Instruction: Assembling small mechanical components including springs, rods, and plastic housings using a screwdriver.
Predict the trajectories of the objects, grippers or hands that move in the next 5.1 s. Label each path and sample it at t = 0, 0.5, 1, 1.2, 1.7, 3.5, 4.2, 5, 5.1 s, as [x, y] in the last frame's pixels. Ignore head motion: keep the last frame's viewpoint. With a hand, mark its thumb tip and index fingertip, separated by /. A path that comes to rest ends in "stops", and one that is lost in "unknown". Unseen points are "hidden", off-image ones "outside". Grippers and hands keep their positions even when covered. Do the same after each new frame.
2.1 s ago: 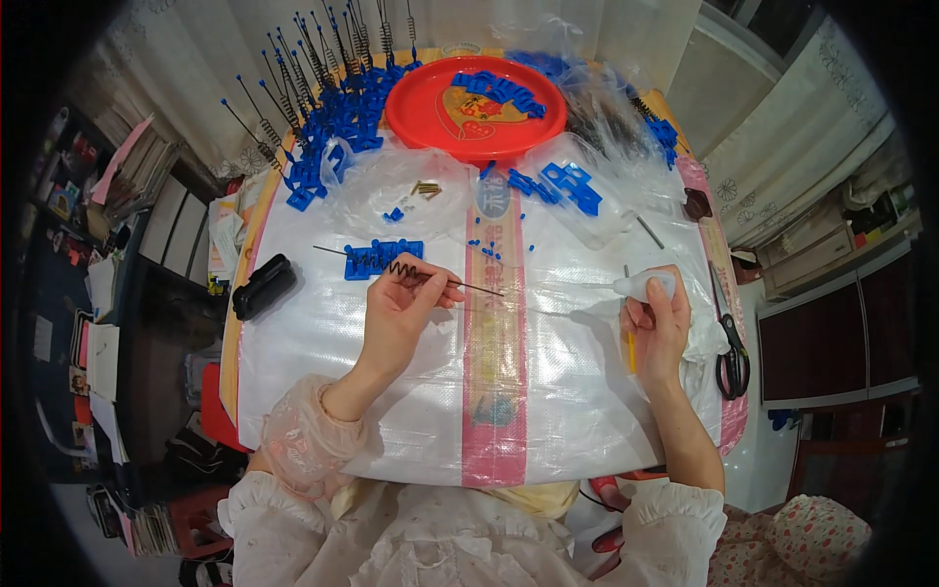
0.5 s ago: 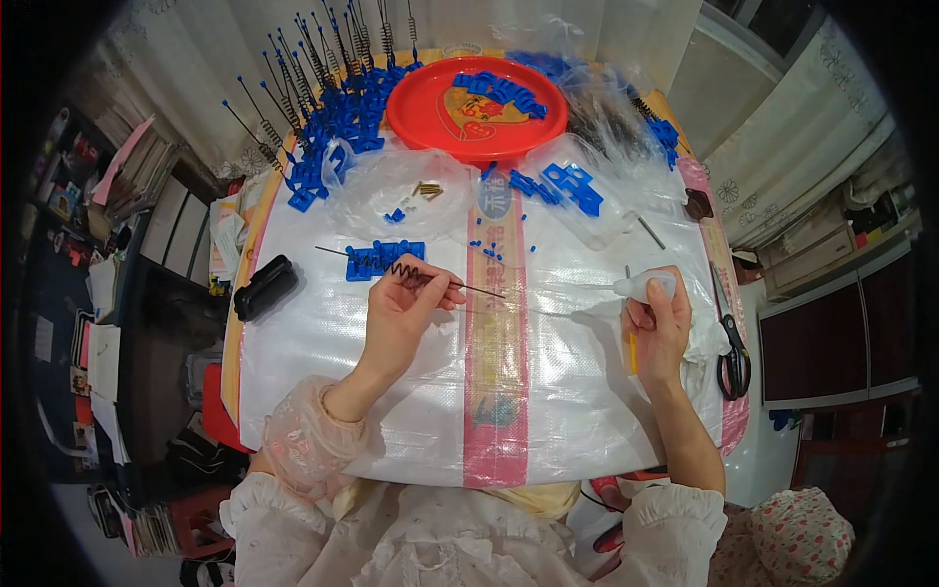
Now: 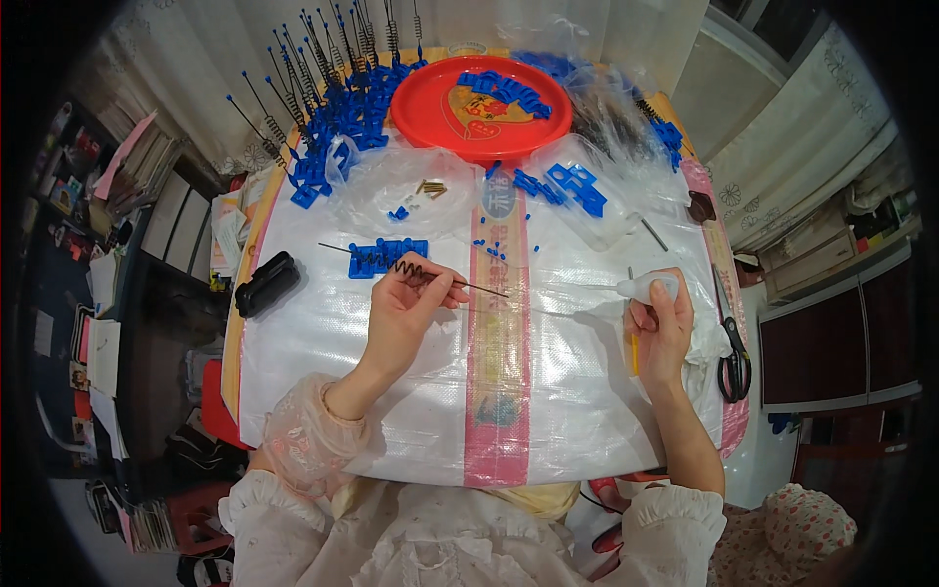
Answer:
black coiled antenna rod: [412, 270] [412, 270] [413, 270] [413, 270] [412, 270] [411, 266] [447, 187] [403, 136] [404, 136]
white glue bottle with thin nozzle: [650, 288] [650, 287] [651, 288] [650, 287] [651, 288] [663, 283] [655, 282] [622, 302] [622, 302]
right hand: [658, 280]/[652, 287] [657, 279]/[653, 286] [658, 280]/[654, 288] [657, 280]/[653, 288] [658, 280]/[654, 288] [680, 273]/[667, 268] [653, 295]/[659, 274] [618, 310]/[623, 296] [617, 311]/[622, 296]

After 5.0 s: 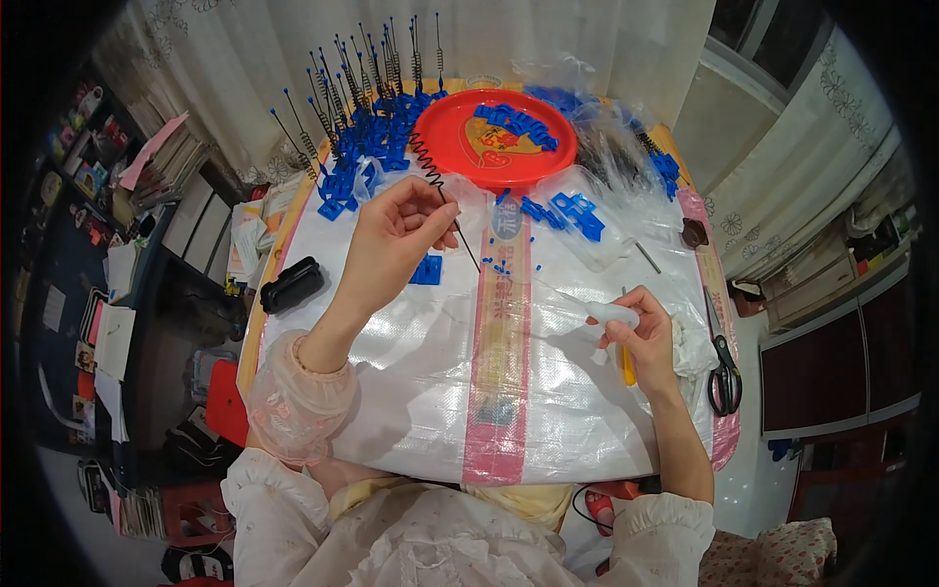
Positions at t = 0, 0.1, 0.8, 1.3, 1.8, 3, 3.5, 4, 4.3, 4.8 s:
black coiled antenna rod: [427, 161] [428, 161] [401, 252] [404, 256] stops
white glue bottle with thin nozzle: [612, 314] [612, 314] [647, 299] [635, 303] stops
left hand: [452, 209]/[450, 207] [453, 210]/[450, 209] [448, 265]/[448, 263] [450, 270]/[449, 269] stops
right hand: [608, 321]/[613, 309] [607, 322]/[613, 309] [645, 302]/[642, 293] [632, 306]/[633, 299] [630, 306]/[631, 299] [629, 308]/[631, 302] stops

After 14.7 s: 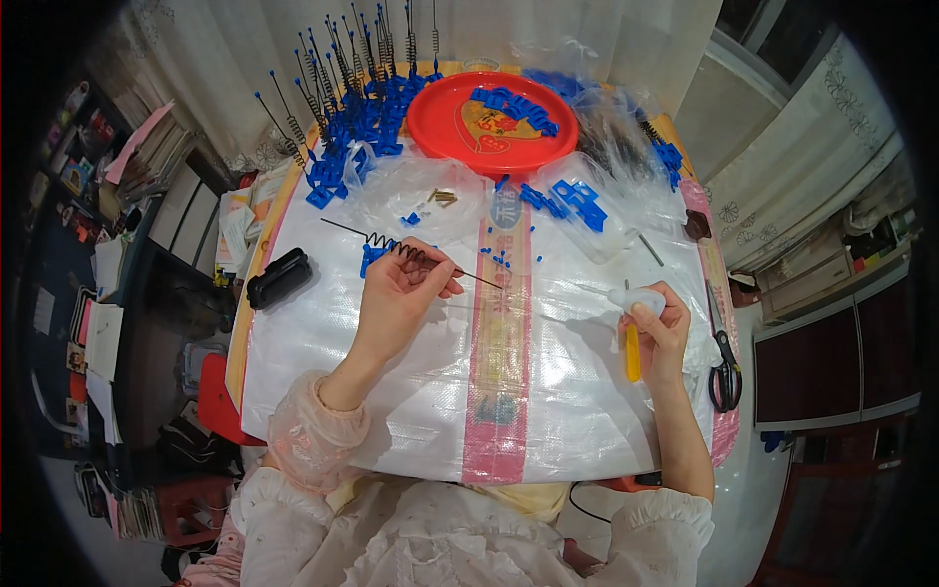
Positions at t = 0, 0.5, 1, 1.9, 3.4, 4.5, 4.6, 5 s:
black coiled antenna rod: [399, 248] [401, 246] [433, 226] [443, 217] [424, 212] [453, 216] [453, 216] [505, 208]
white glue bottle with thin nozzle: [638, 299] [706, 273] [716, 246] [654, 263] stops
small crumpled white tissue: hidden hidden hidden hidden [498, 319] [681, 325] [680, 322] [678, 329]
left hand: [449, 265]/[446, 262] [448, 271]/[445, 268] [456, 265]/[446, 261] [461, 253]/[452, 251] [445, 248]/[438, 246] [465, 253]/[456, 251] [468, 254]/[458, 251] [502, 258]/[496, 247]
right hand: [637, 304]/[638, 299] [709, 280]/[704, 256] [706, 246]/[706, 235] [645, 268]/[649, 258] [514, 335]/[504, 324] [686, 319]/[680, 305] [677, 314]/[673, 300] [516, 247]/[523, 210]

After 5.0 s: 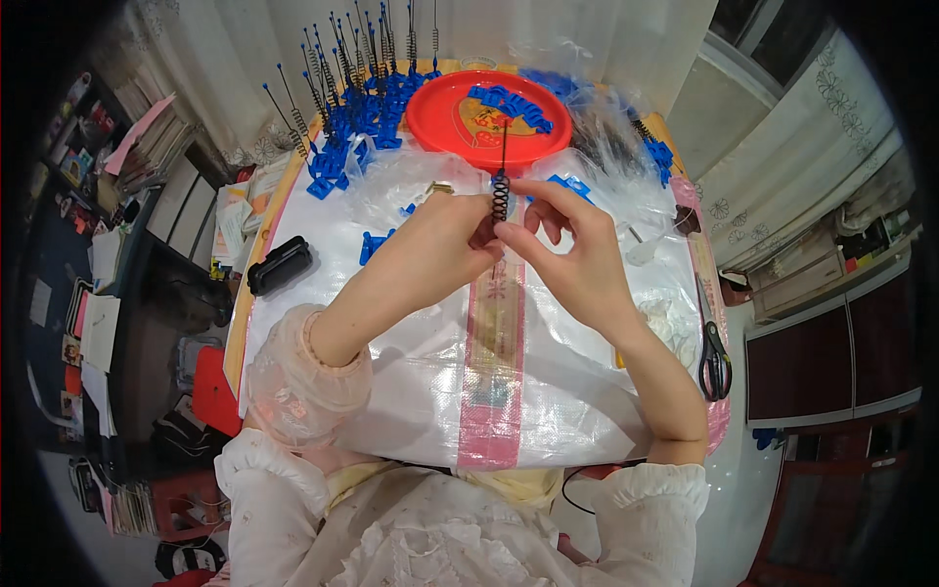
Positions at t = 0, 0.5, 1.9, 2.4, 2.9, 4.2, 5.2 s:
black coiled antenna rod: [500, 197] [541, 182] [628, 159] [674, 170] [617, 202] [590, 213] [582, 218]
tiny blue plastic tip cap: hidden hidden hidden [526, 289] [514, 294] [507, 289] [506, 291]
left hand: [496, 243]/[492, 233] [528, 232]/[525, 220] [534, 244]/[533, 240] [518, 290]/[522, 286] [502, 292]/[512, 287] [494, 283]/[508, 291] [493, 285]/[509, 294]
right hand: [510, 232]/[517, 199] [529, 211]/[537, 191] [604, 185]/[610, 180] [643, 185]/[646, 198] [585, 216]/[587, 211] [560, 230]/[558, 220] [559, 233]/[554, 224]

